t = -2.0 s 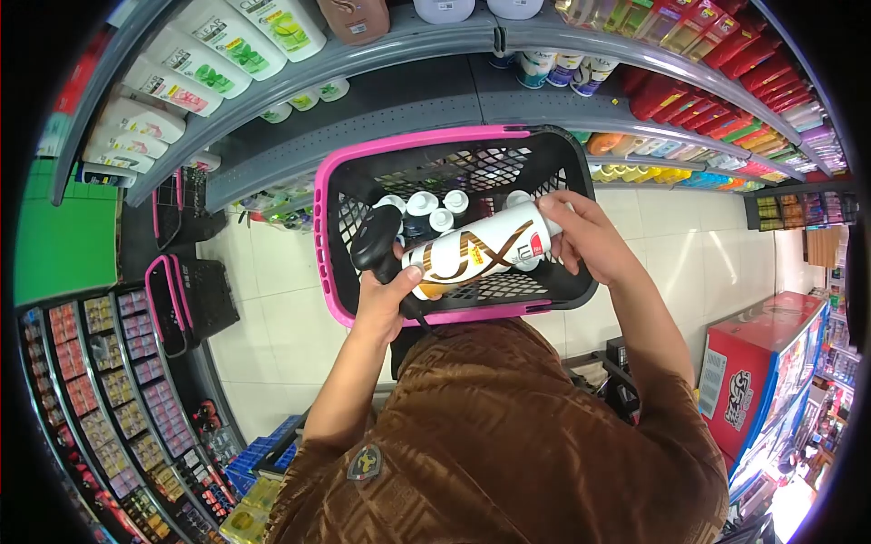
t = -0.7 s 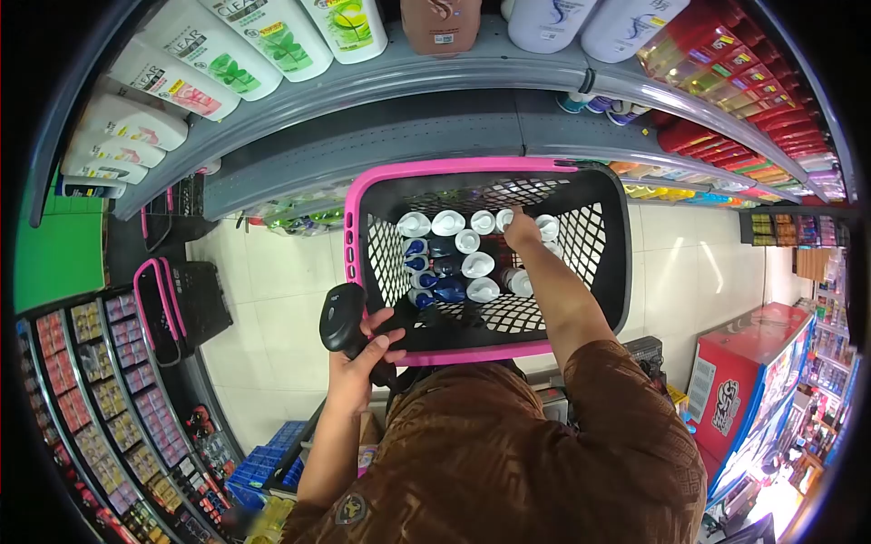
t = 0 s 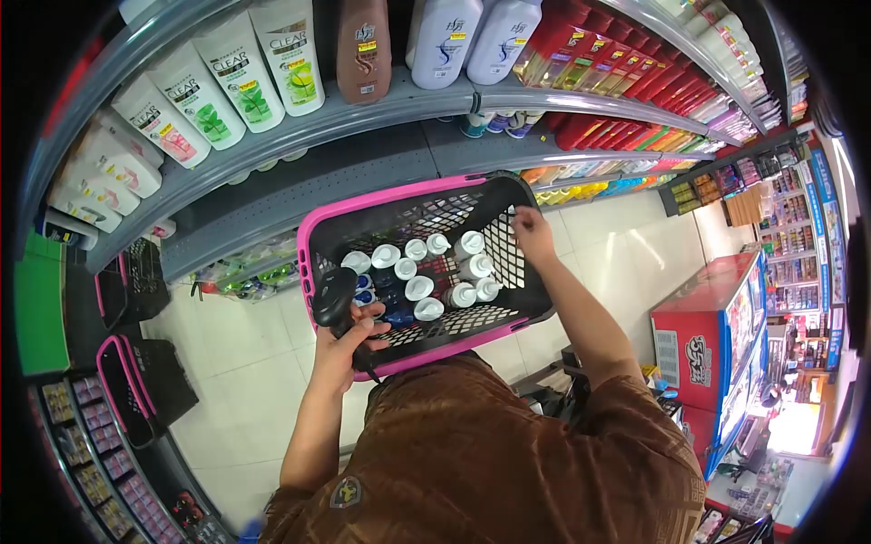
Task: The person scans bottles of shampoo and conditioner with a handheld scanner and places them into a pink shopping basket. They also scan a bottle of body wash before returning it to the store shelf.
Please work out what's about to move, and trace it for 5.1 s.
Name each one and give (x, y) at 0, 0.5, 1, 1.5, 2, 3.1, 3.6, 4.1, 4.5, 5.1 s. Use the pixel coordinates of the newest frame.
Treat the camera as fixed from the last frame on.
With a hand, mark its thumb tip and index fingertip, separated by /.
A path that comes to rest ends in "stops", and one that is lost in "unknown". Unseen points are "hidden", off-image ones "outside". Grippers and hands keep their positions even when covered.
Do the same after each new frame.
black handheld barcode scanner: (335, 299) (375, 311) (413, 322) (430, 325) (407, 302) (378, 256) (321, 318) (317, 336) (363, 312) (421, 297)
white and purple Lux pump bottle: (523, 125) (523, 125) (523, 125) (530, 124) (573, 187) (479, 263) (452, 272) stops
left hand: (367, 322)/(363, 310) (410, 326)/(399, 320) (446, 331)/(435, 327) (465, 336)/(451, 331) (447, 313)/(433, 310) (414, 283)/(401, 264) (360, 333)/(343, 306) (357, 341)/(343, 327) (403, 320)/(391, 316) (458, 308)/(445, 303)
right hand: (515, 225)/(515, 210) (547, 103)/(556, 93) (529, 96)/(531, 86) (532, 110)/(546, 95) (622, 195)/(609, 192) (531, 239)/(522, 244) (456, 268)/(462, 262) (458, 274)/(458, 270) (465, 273)/(467, 264) (506, 96)/(509, 86)

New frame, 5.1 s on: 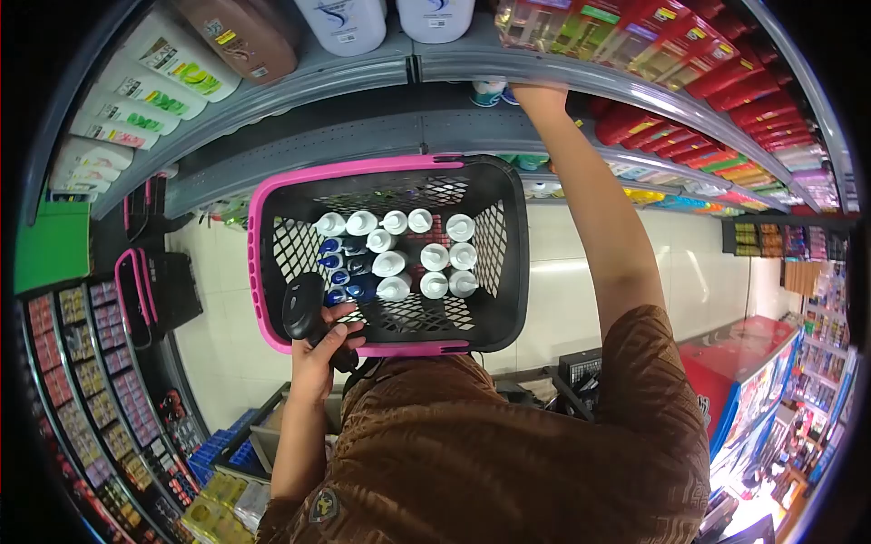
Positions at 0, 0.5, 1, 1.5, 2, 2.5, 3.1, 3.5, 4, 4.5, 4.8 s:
black handheld barcode scanner: (303, 307) (292, 315) (277, 319) (254, 289) (238, 279) (220, 290) (244, 296) (278, 303) (288, 325) (280, 332) (293, 307)
white and teal pump bottle: (487, 92) (484, 93) (486, 92) (494, 155) (406, 241) stops
white and purple Lux pump bottle: (510, 95) (510, 95) (510, 95) (510, 95) (510, 95) (510, 95) (510, 95) (510, 95) (516, 92) (555, 108) (585, 200)
left hand: (342, 329)/(332, 318) (332, 335)/(322, 323) (313, 339)/(305, 323) (280, 308)/(280, 299) (261, 295)/(261, 292) (243, 304)/(242, 300) (270, 311)/(266, 306) (309, 317)/(304, 312) (321, 336)/(315, 331) (315, 342)/(308, 335) (328, 324)/(323, 317)
right hand: (505, 60)/(517, 48) (481, 60)/(497, 45) (473, 78)/(502, 54) (565, 171)/(545, 167) (396, 239)/(427, 222) (385, 245)/(409, 224) (408, 244)/(416, 230) (527, 74)/(541, 60) (512, 59)/(523, 45) (569, 106)/(595, 106) (642, 221)/(633, 214)

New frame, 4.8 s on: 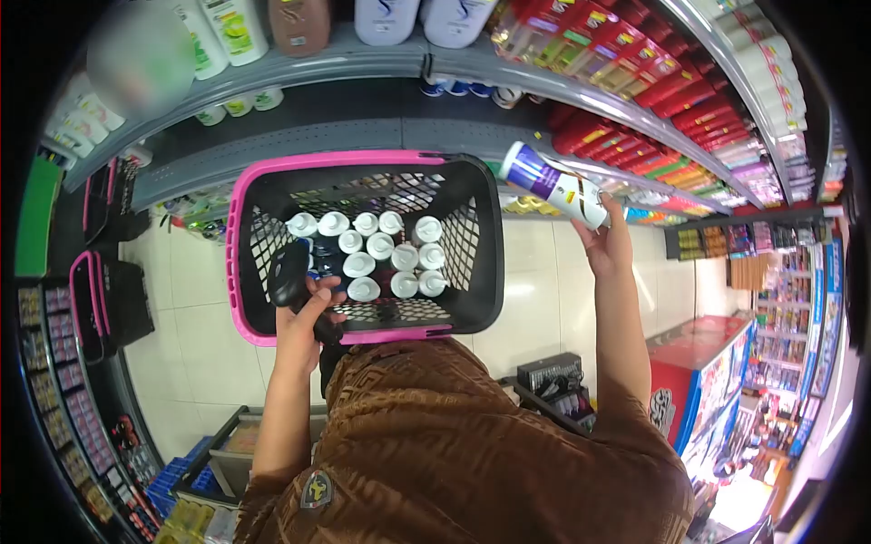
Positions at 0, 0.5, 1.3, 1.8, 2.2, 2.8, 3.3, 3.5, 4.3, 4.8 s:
black handheld barcode scanner: (288, 275) (299, 257) (211, 264) (213, 266) (210, 273) (239, 284) (245, 290) (257, 294) (236, 335) (232, 332)
white and purple Lux pump bottle: (555, 185) (401, 279) (386, 266) stops
left hand: (326, 291)/(319, 286) (339, 291)/(332, 252) (232, 285)/(232, 256) (232, 290)/(233, 259) (235, 293)/(235, 275) (271, 299)/(262, 275) (282, 297)/(277, 294) (292, 302)/(285, 298) (270, 335)/(261, 322) (263, 334)/(256, 323)
right hand: (606, 195)/(596, 195) (463, 248)/(450, 240) (385, 261)/(408, 248) (373, 293)/(380, 259) (377, 290)/(383, 261) (379, 277)/(390, 272) (429, 262)/(433, 259) (436, 240)/(443, 223) (425, 220)/(437, 218) (415, 220)/(430, 221)

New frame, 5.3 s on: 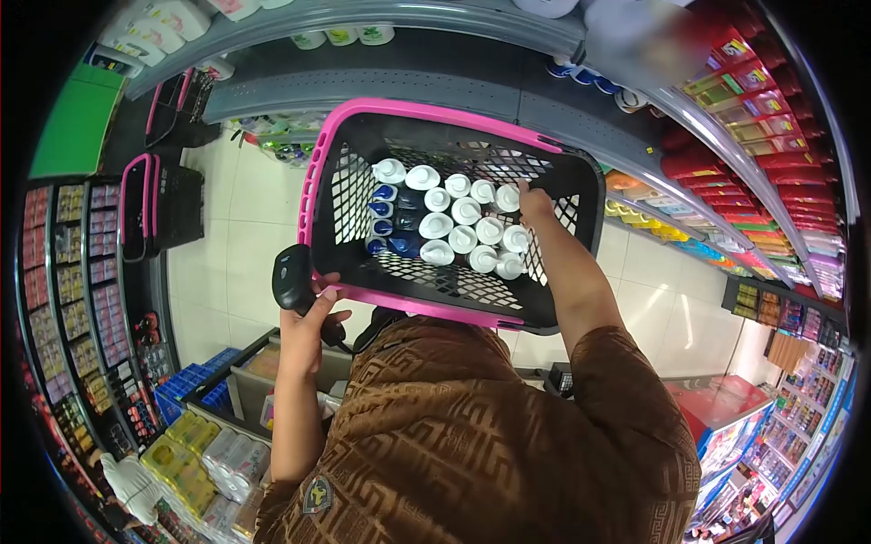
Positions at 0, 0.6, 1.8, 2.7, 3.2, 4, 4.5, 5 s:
black handheld barcode scanner: (294, 280) (428, 240) (494, 281) (491, 276) (463, 297) (419, 352) (322, 329) (279, 361)
Head & Shoulders bottle with green label and blue pump: (376, 246) (376, 246) (382, 227) (372, 254) (348, 276) (340, 271) (258, 229) (236, 222)
left hand: (332, 292)/(324, 272) (447, 283)/(447, 251) (389, 257)/(393, 244) (367, 256)/(370, 239) (282, 256)/(260, 244) (285, 229)/(349, 236) (203, 186)/(255, 186) (181, 197)/(258, 181)
right hand: (519, 183)/(523, 202) (449, 309)/(457, 262) (465, 281)/(474, 285) (460, 285)/(474, 281) (442, 306)/(441, 284) (349, 346)/(396, 321) (259, 317)/(313, 290) (258, 313)/(270, 306)

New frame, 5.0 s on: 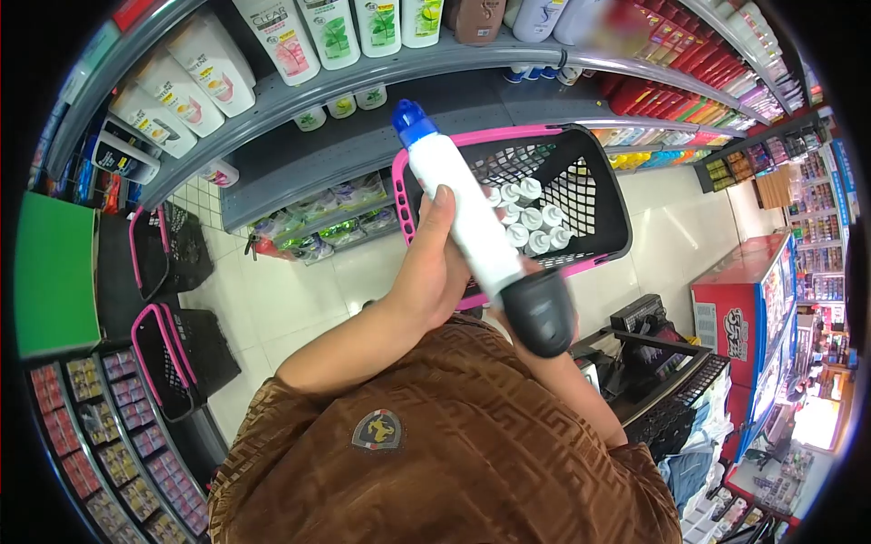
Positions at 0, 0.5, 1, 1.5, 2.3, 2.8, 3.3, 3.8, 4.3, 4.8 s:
black handheld barcode scanner: (539, 313) (573, 315) (597, 315) (584, 328) (577, 321) (577, 320) (595, 319) (607, 316) (601, 318) (584, 313)
Head & Shoulders bottle with green label and blue pump: (465, 211) (505, 222) (561, 235) (557, 252) (546, 241) (552, 248) (575, 255) (582, 251) (577, 248) (551, 243)
left hand: (430, 186)/(468, 176) (476, 175)/(536, 176) (547, 193)/(586, 194) (539, 210)/(584, 213) (522, 202)/(572, 204) (532, 210)/(578, 206) (561, 219)/(595, 214) (575, 213)/(599, 212) (570, 209)/(594, 211) (531, 205)/(577, 204)
right hand: (491, 295)/(514, 272) (563, 338)/(564, 302) (592, 335)/(599, 312) (580, 349)/(587, 327) (571, 340)/(576, 317) (575, 337)/(579, 318) (591, 340)/(595, 317) (602, 334)/(606, 307) (596, 338)/(600, 311) (580, 336)/(583, 309)

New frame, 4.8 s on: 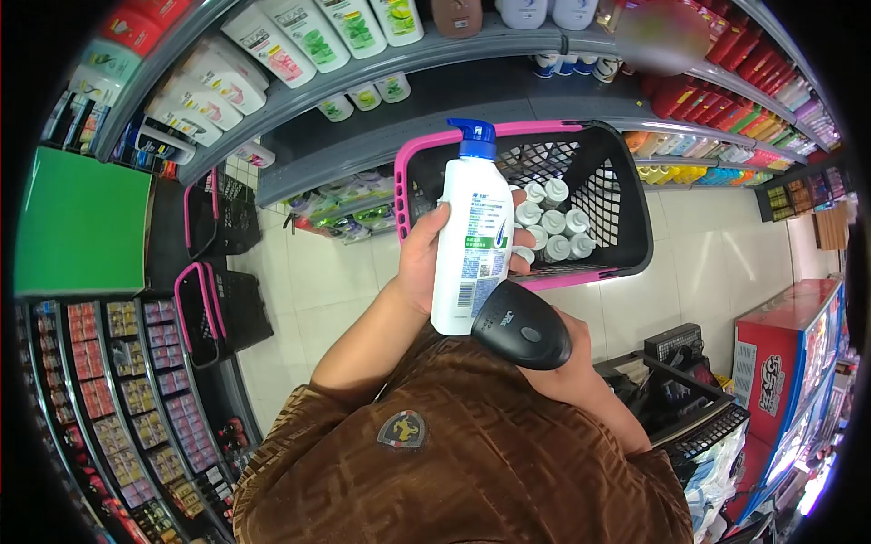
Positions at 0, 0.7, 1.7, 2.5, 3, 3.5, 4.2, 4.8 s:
black handheld barcode scanner: (521, 326) (460, 237) (475, 246) (473, 245) (542, 231) (535, 230) (501, 213) (352, 232)
Head & Shoulders bottle with green label and blue pump: (472, 241) (290, 224) (245, 168) hidden hidden hidden (242, 166) (242, 166)
Head & Shoulders bottle with blue label and blue pump: hidden (449, 249) (449, 249) (449, 249) (455, 241) (460, 233) (400, 218) (318, 182)
left hand: (437, 199)/(523, 200) (289, 212)/(294, 211) (256, 156)/(238, 154) (296, 195)/(291, 185) (477, 255)/(478, 242) (466, 254)/(463, 249) (364, 155)/(371, 171) (318, 184)/(356, 174)
right hand: (511, 351)/(520, 322) (459, 262)/(469, 237) (478, 266)/(485, 241) (478, 268)/(482, 239) (544, 257)/(555, 228) (542, 256)/(552, 228) (472, 248)/(482, 219) (326, 258)/(345, 223)

